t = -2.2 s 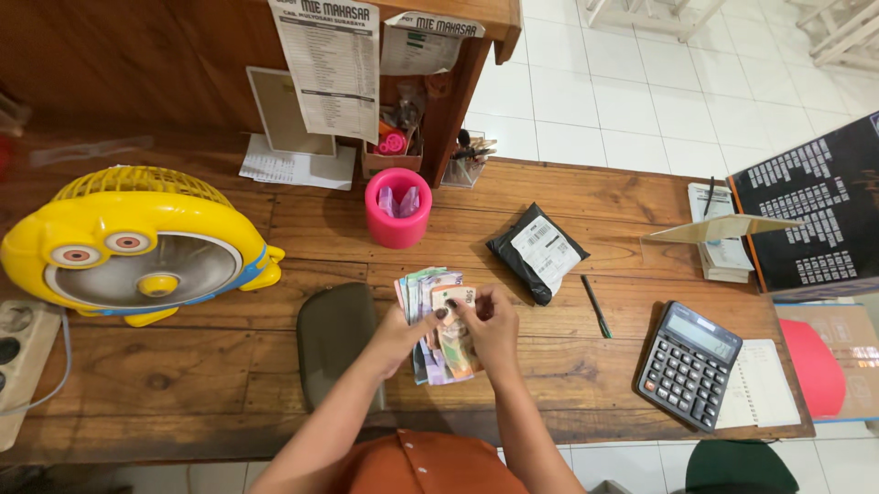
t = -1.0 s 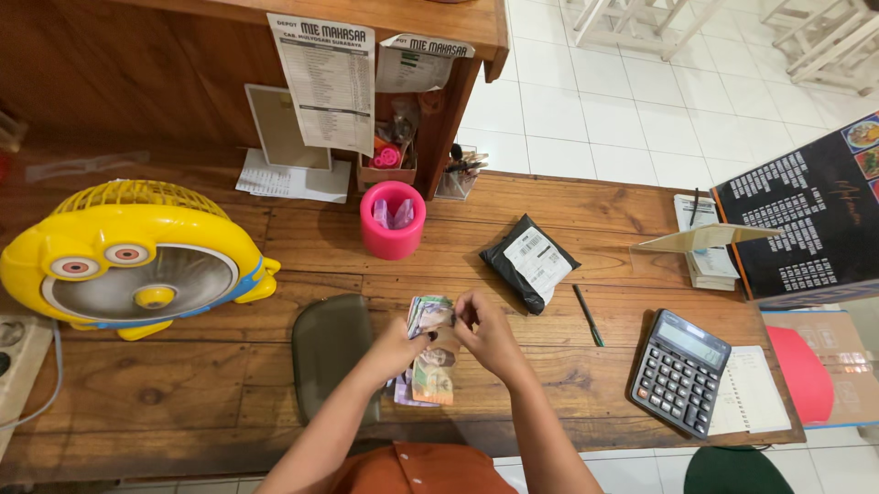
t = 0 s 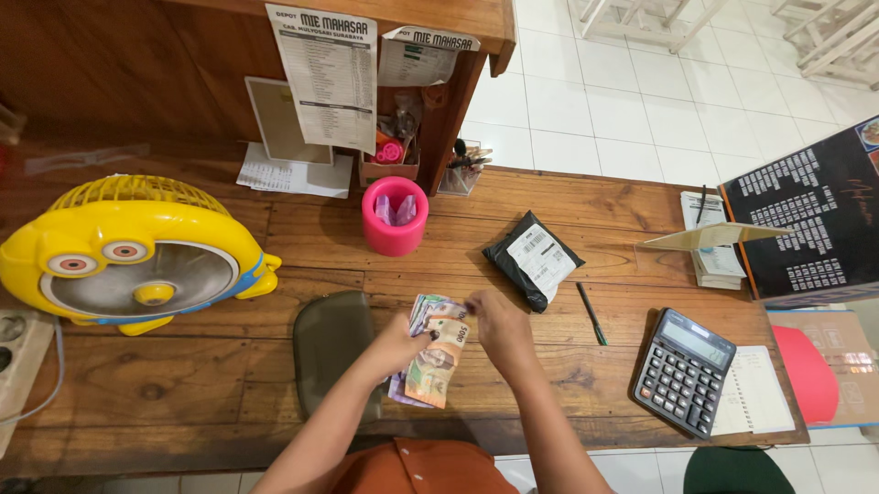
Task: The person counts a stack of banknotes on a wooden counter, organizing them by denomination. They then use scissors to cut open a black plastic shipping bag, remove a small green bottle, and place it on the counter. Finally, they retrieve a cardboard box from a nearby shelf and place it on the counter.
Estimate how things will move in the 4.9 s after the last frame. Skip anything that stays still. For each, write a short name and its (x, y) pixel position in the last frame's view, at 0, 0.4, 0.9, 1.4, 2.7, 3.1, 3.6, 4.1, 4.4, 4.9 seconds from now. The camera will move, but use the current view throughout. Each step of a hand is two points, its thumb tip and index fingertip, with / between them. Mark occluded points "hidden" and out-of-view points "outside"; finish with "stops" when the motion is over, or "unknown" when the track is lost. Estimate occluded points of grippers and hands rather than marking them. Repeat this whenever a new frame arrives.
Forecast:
stack of banknotes: (431, 351) (428, 361) (427, 361) (426, 329) (446, 313) (455, 306) (440, 326) (440, 331) (411, 309) (397, 325)
left hand: (430, 337)/(437, 329) (432, 346)/(438, 335) (424, 348)/(431, 342) (432, 316)/(434, 301) (431, 318)/(427, 306) (418, 348)/(421, 315) (413, 324)/(402, 327) (435, 337)/(437, 322) (425, 320)/(419, 305) (389, 316)/(413, 297)
right hand: (474, 302)/(471, 296) (439, 319)/(441, 303) (442, 319)/(443, 299) (446, 308)/(452, 288) (454, 312)/(453, 293) (464, 305)/(462, 286) (445, 320)/(441, 310) (434, 333)/(432, 318) (411, 353)/(415, 328) (422, 335)/(418, 308)

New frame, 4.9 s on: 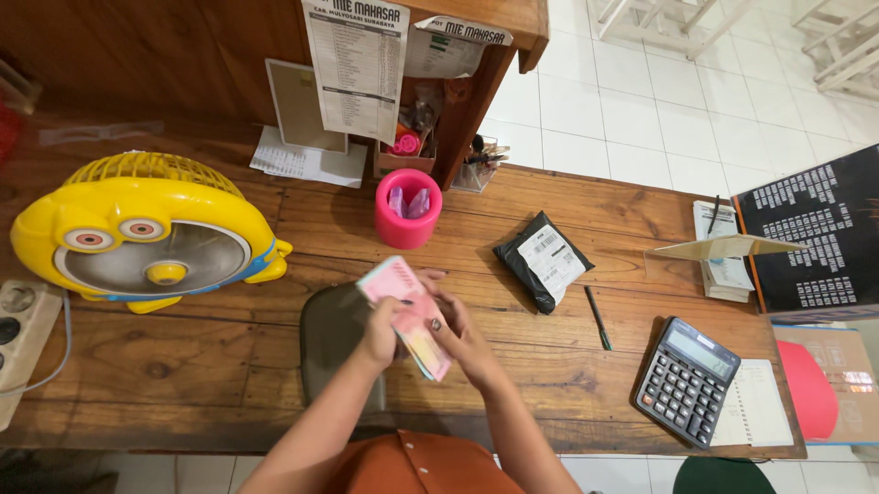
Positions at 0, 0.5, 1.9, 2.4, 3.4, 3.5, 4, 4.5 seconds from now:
stack of banknotes: (408, 316) (405, 319) (449, 297) (449, 300) (436, 320) (435, 320) (449, 332) (440, 338)
left hand: (401, 306)/(426, 288) (388, 277)/(397, 269) (425, 305)/(423, 271) (425, 284)/(423, 278) (460, 320)/(468, 302) (460, 322)/(464, 293) (473, 346)/(475, 293) (459, 332)/(476, 284)
right hand: (433, 327)/(429, 300) (428, 341)/(422, 331) (473, 316)/(482, 294) (480, 312)/(481, 310) (475, 308)/(461, 267) (483, 303)/(469, 264) (473, 315)/(466, 300) (493, 293)/(484, 272)

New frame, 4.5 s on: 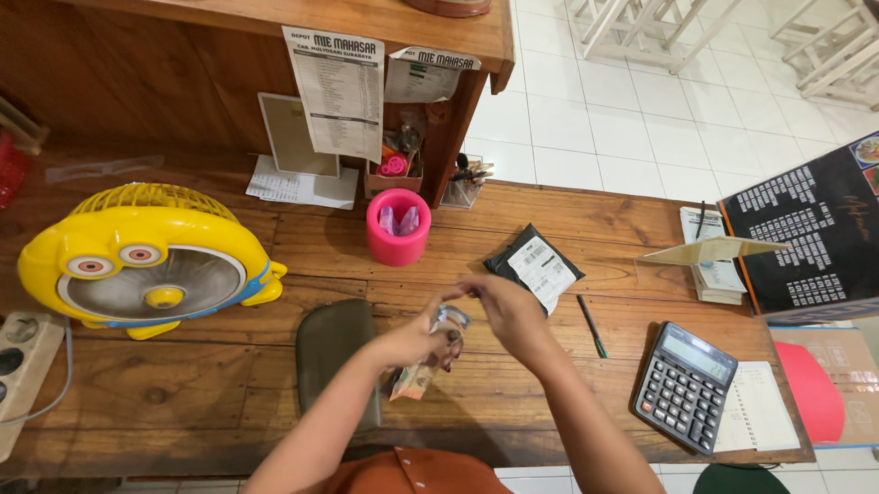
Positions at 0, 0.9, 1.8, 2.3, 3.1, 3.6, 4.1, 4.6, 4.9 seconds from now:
stack of banknotes: (430, 350) (431, 347) (433, 353) (429, 357) (435, 340) (421, 345) (393, 323) (407, 344) (429, 330)
left hand: (448, 342)/(464, 296) (445, 330)/(452, 283) (447, 343)/(469, 329) (445, 352)/(462, 352) (445, 305)/(449, 313) (441, 309)/(445, 314) (375, 275)/(378, 285) (396, 325)/(393, 304) (319, 362)/(295, 351)
right hand: (476, 302)/(466, 282) (456, 318)/(468, 313) (452, 327)/(452, 296) (454, 326)/(444, 317) (459, 316)/(460, 311) (455, 318)/(455, 281) (418, 352)/(411, 328) (414, 340)/(415, 342) (447, 338)/(445, 330)

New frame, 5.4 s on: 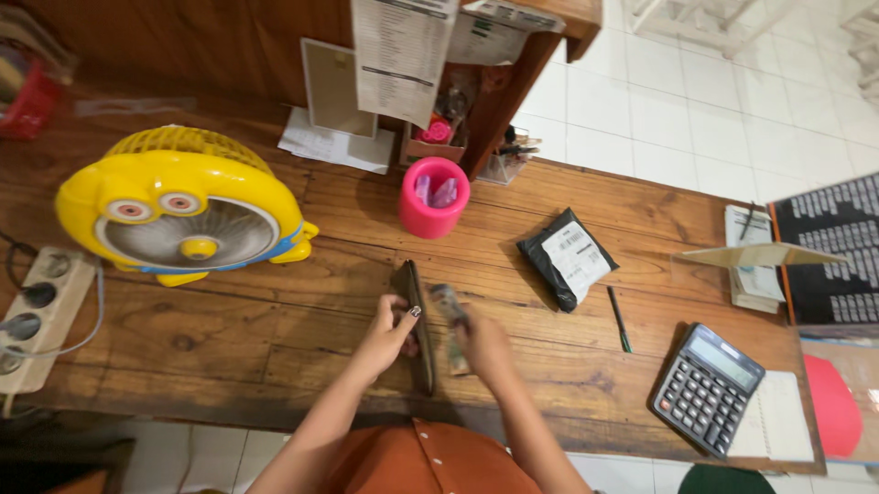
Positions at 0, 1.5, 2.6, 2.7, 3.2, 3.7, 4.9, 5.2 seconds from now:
stack of banknotes: (452, 327) (479, 339) (435, 337) (434, 336) (432, 336) (431, 358) hidden hidden
left hand: (414, 312)/(407, 308) (440, 331)/(415, 286) (401, 323)/(403, 307) (402, 326)/(406, 286) (405, 329)/(404, 304) (403, 336)/(395, 275) (403, 335)/(395, 273) (398, 340)/(393, 282)
right hand: (460, 326)/(461, 319) (476, 331)/(468, 328) (444, 330)/(418, 321) (446, 328)/(421, 317) (441, 340)/(414, 312) (425, 316)/(414, 290) (413, 340)/(416, 320) (425, 329)/(431, 310)

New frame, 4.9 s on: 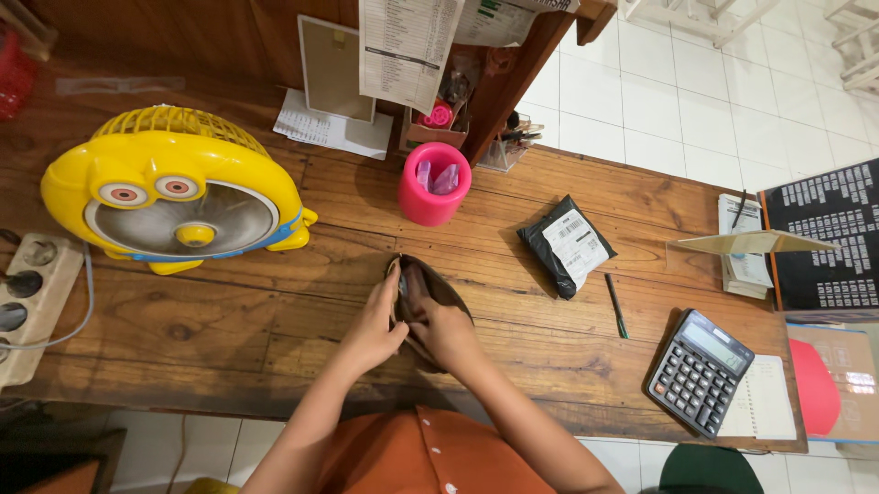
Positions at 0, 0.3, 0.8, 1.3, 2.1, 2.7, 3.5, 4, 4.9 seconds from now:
olive green zip pouch: (429, 312) (428, 305) (427, 307) (424, 305) (451, 295) (433, 337) (434, 265) (355, 365) outside
left hand: (403, 321)/(396, 258) (399, 327)/(393, 268) (399, 327)/(396, 269) (410, 311)/(392, 271) (457, 316)/(430, 279) (454, 337)/(452, 313) (425, 276)/(410, 263) (269, 432)/(250, 374) outside
right hand: (413, 327)/(416, 307) (426, 315)/(432, 296) (425, 313)/(428, 293) (432, 365)/(467, 295) (539, 321)/(536, 286) (535, 318)/(528, 315) (508, 355)/(513, 336) (389, 382)/(385, 380) outside

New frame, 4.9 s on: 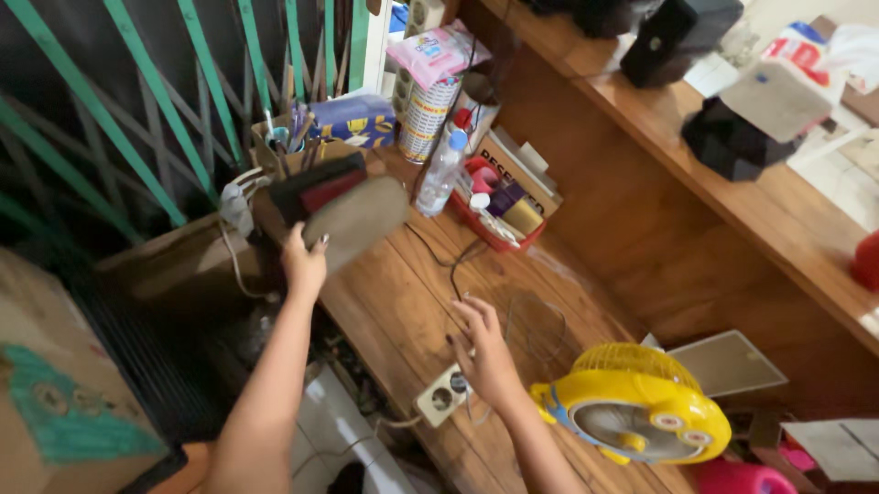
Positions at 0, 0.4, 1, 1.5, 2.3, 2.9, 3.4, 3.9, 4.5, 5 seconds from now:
olive green zip pouch: (354, 222) (354, 203) (344, 218) (344, 218) hidden hidden hidden hidden hidden hidden
left hand: (323, 236)/(301, 220) (341, 218)/(306, 200) (344, 222)/(298, 203) outside outside outside outside outside outside outside
right hand: (452, 340)/(453, 305) (440, 336)/(438, 302) (460, 365)/(455, 332) outside outside outside outside outside outside outside

